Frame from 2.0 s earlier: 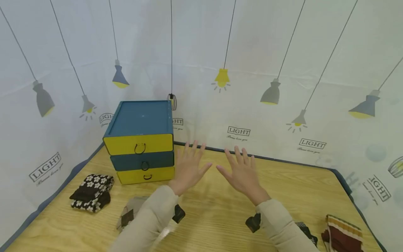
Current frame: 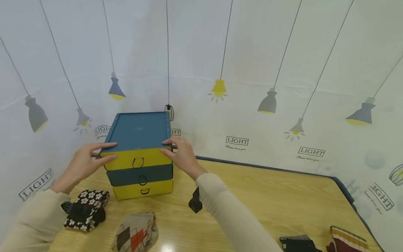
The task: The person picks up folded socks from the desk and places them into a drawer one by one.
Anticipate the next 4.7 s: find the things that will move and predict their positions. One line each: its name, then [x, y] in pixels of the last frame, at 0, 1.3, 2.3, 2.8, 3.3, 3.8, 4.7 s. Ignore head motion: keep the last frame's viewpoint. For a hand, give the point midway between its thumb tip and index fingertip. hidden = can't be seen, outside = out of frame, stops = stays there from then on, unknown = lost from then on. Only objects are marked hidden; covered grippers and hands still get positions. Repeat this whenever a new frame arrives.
blue and yellow three-drawer box: [139, 146] [198, 153] [225, 155] [228, 155] [230, 154] stops
yellow drawer with black loop handle: [137, 158] [197, 166] [225, 169] [228, 168] stops
left hand: [121, 149] [180, 154] [207, 156] [210, 155] [211, 154] stops
right hand: [163, 147] [223, 158] [252, 162] [254, 161] [255, 161] [256, 159] [248, 154]

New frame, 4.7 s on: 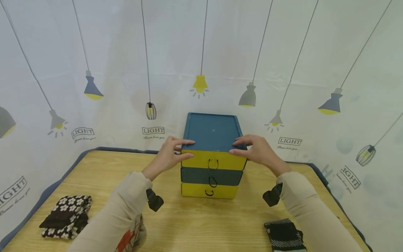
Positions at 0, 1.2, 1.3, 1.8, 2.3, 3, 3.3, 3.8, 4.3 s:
yellow drawer with black loop handle: [213, 160] [213, 160] [213, 160] [213, 160] [213, 161] [214, 168] [215, 172] [216, 178] [216, 182]
left hand: [195, 148] [207, 165] [210, 165] [217, 171] [216, 172] [216, 184] [217, 191] [218, 204] [218, 214]

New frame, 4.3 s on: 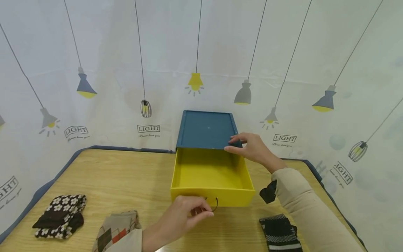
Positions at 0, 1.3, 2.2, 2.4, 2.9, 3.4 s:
left hand: [213, 211] [211, 220] [131, 196] [115, 191] [84, 190] [70, 193]

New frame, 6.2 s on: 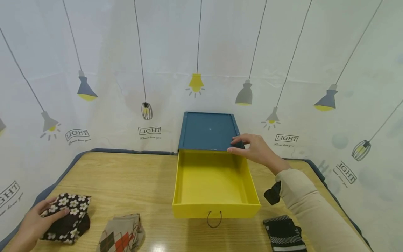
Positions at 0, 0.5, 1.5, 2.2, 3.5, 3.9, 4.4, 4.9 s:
dark socks with white flowers: [67, 218] [76, 199] [146, 157] [200, 161] [224, 177] [225, 175] [226, 181] [226, 184]
left hand: [69, 197] [76, 179] [145, 142] [197, 145] [224, 158] [225, 158] [224, 164] [227, 167]

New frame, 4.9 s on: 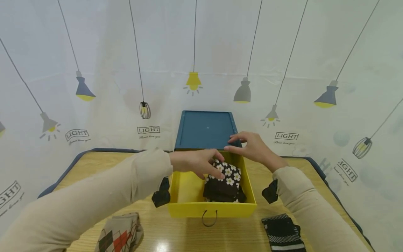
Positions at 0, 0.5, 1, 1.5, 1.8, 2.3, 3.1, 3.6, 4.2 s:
beige argyle socks: [120, 233] [120, 233] [120, 233] [120, 233] [120, 233] [120, 233] [122, 229] [120, 229] [118, 223]
left hand: [223, 166] [220, 160] [184, 151] [120, 170] [112, 193] [121, 208] [127, 216] [125, 215] [126, 203]

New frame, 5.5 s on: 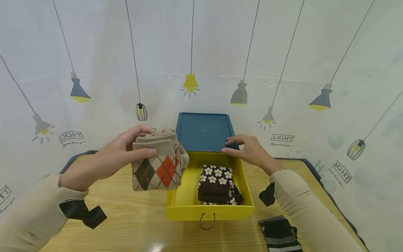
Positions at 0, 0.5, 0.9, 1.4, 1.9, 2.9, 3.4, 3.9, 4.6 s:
beige argyle socks: [159, 160] [185, 160] [192, 173] [194, 183] [190, 184] stops
left hand: [159, 142] [188, 142] [196, 155] [198, 167] [197, 168] [197, 165] [200, 156] [199, 183] [205, 228]

